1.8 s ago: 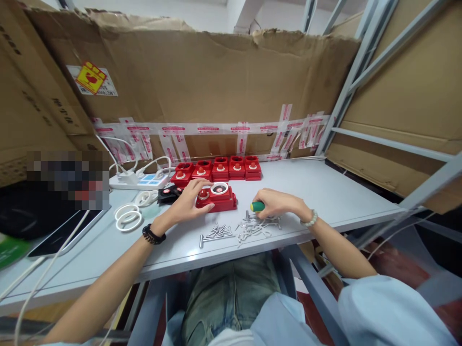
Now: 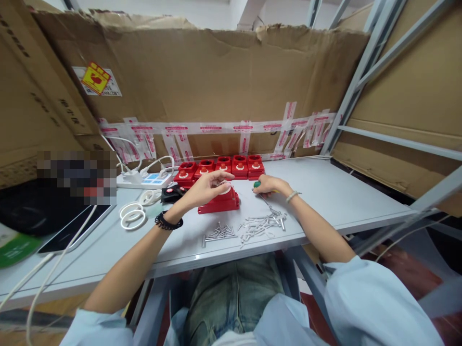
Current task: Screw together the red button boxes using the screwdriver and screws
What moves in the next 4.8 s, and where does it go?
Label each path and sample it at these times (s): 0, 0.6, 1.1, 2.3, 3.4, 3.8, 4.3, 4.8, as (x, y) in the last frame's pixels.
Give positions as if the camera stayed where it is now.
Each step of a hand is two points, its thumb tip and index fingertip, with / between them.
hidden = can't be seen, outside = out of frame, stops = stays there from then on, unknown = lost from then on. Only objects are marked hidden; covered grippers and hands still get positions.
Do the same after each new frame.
green and yellow screwdriver: (258, 185) (271, 161) (260, 170) (253, 171) (268, 163) (262, 165) (259, 167) (256, 168)
red button box with white ring: (219, 201) (219, 201) (219, 201) (219, 201) (213, 188) (209, 180) stops
small metal hammer with chain: (266, 202) (259, 196) stops
left hand: (232, 186)/(234, 179) (228, 185)/(229, 178) (224, 179)/(228, 175) (224, 180)/(228, 174) (221, 198)/(217, 176) (217, 190)/(208, 168) stops
right hand: (256, 195)/(262, 196) (260, 159)/(261, 166) (274, 139)/(267, 156) (268, 154)/(264, 165) (278, 147)/(277, 154) (274, 150)/(273, 156) (270, 148)/(271, 157) (266, 151)/(267, 155)

